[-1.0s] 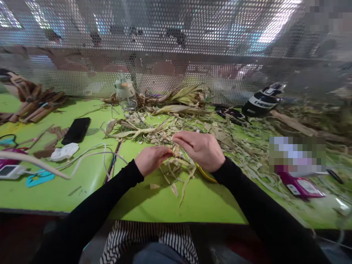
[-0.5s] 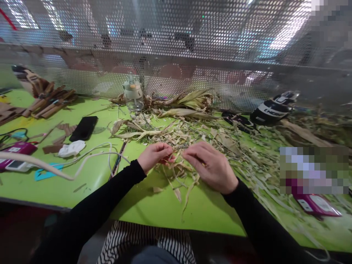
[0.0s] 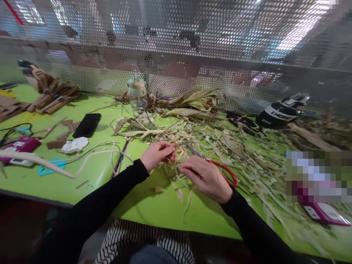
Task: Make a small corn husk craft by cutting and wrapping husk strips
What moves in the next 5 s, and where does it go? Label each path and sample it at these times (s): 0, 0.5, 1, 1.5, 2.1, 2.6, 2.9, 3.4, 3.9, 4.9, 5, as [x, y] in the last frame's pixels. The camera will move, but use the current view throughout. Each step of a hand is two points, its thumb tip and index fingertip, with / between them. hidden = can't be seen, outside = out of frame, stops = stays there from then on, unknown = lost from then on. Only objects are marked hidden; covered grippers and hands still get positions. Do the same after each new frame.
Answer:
small corn husk craft with trailing strips: [178, 157] [182, 156] [186, 157] [185, 156] [180, 156] [178, 151] [179, 151] [183, 154] [177, 156] [181, 162] [181, 161]
left hand: [175, 148]/[174, 152] [180, 151]/[178, 155] [180, 156]/[182, 159] [180, 156]/[182, 159] [173, 159]/[175, 159] [172, 143]/[172, 146] [173, 151]/[171, 154] [179, 150]/[179, 153] [173, 151]/[171, 149] [179, 163]/[179, 163] [179, 164]/[181, 164]
right hand: [183, 169]/[181, 171] [185, 160]/[180, 165] [194, 155]/[187, 157] [194, 155]/[189, 157] [183, 160]/[178, 160] [182, 160]/[179, 160] [183, 160]/[181, 158] [183, 148]/[181, 157] [182, 157]/[184, 158] [183, 158]/[183, 161] [183, 157]/[183, 161]

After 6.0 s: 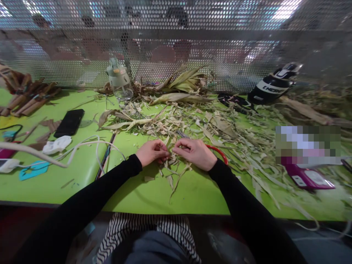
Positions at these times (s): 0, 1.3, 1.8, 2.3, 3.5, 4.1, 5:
right hand: [172, 149]/[176, 153] [172, 150]/[172, 153] [168, 150]/[169, 150] [169, 151]/[170, 154] [167, 158]/[170, 160] [167, 162]/[168, 164] [171, 158]/[172, 161]

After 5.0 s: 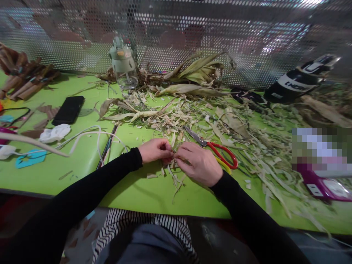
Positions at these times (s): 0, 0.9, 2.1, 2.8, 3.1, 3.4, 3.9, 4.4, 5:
small corn husk craft with trailing strips: [173, 155] [173, 155] [174, 149] [172, 152] [176, 149] [177, 144] [174, 149] [175, 146] [166, 136]
left hand: [177, 155]/[169, 151] [172, 157]/[172, 151] [173, 149]/[177, 140] [171, 144]/[169, 146] [175, 145]/[171, 147] [177, 140]/[174, 140] [179, 141]/[171, 143] [176, 138]/[166, 137] [160, 123]/[159, 120]
right hand: [177, 156]/[177, 159] [177, 157]/[178, 158] [176, 151]/[177, 153] [178, 157]/[179, 160] [182, 149]/[183, 156] [181, 146]/[181, 149] [178, 152]/[178, 157] [181, 146]/[181, 149] [183, 145]/[181, 148]

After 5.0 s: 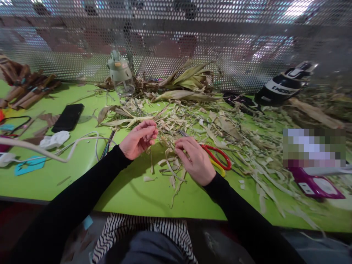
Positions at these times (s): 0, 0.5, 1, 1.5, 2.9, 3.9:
small corn husk craft with trailing strips: [161, 139] [163, 141] [167, 153] [170, 149] [169, 151] [166, 152]
left hand: [155, 128]/[154, 125] [162, 136]/[158, 148] [171, 150]/[163, 158] [171, 149]/[166, 147] [173, 150]/[166, 154] [170, 151]/[164, 149]
right hand: [177, 147]/[176, 151] [181, 146]/[178, 147] [171, 156]/[169, 156] [174, 152]/[174, 156] [174, 153]/[173, 153] [170, 155]/[168, 156]

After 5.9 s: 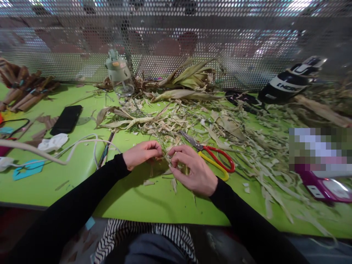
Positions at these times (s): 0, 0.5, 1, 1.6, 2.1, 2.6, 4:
small corn husk craft with trailing strips: [166, 157] [170, 160] [173, 164] [180, 168] [178, 148] [169, 132] [166, 132]
left hand: [164, 154]/[161, 153] [170, 162]/[167, 158] [169, 164]/[169, 167] [177, 173]/[178, 177] [180, 155]/[178, 144] [162, 128]/[162, 126] [162, 128]/[161, 134]
right hand: [173, 165]/[175, 168] [176, 159]/[182, 163] [178, 151]/[178, 153] [179, 150]/[180, 155] [187, 138]/[184, 140] [190, 122]/[188, 123] [204, 151]/[209, 150]

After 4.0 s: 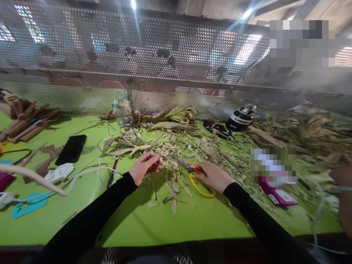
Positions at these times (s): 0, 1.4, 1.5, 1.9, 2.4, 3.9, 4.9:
scissors with red and yellow handles: [194, 172] [200, 190] [199, 190] [198, 190] [197, 183] [196, 183] [203, 166]
left hand: [160, 156]/[159, 161] [159, 160]/[158, 158] [160, 161]/[159, 159] [161, 163]/[159, 161] [161, 161]/[161, 160] [164, 164]/[166, 159] [162, 162]/[160, 155]
right hand: [192, 173]/[195, 171] [205, 193]/[199, 202] [204, 193]/[199, 203] [202, 192]/[196, 204] [196, 198]/[195, 184] [190, 190]/[200, 192] [174, 164]/[173, 157]

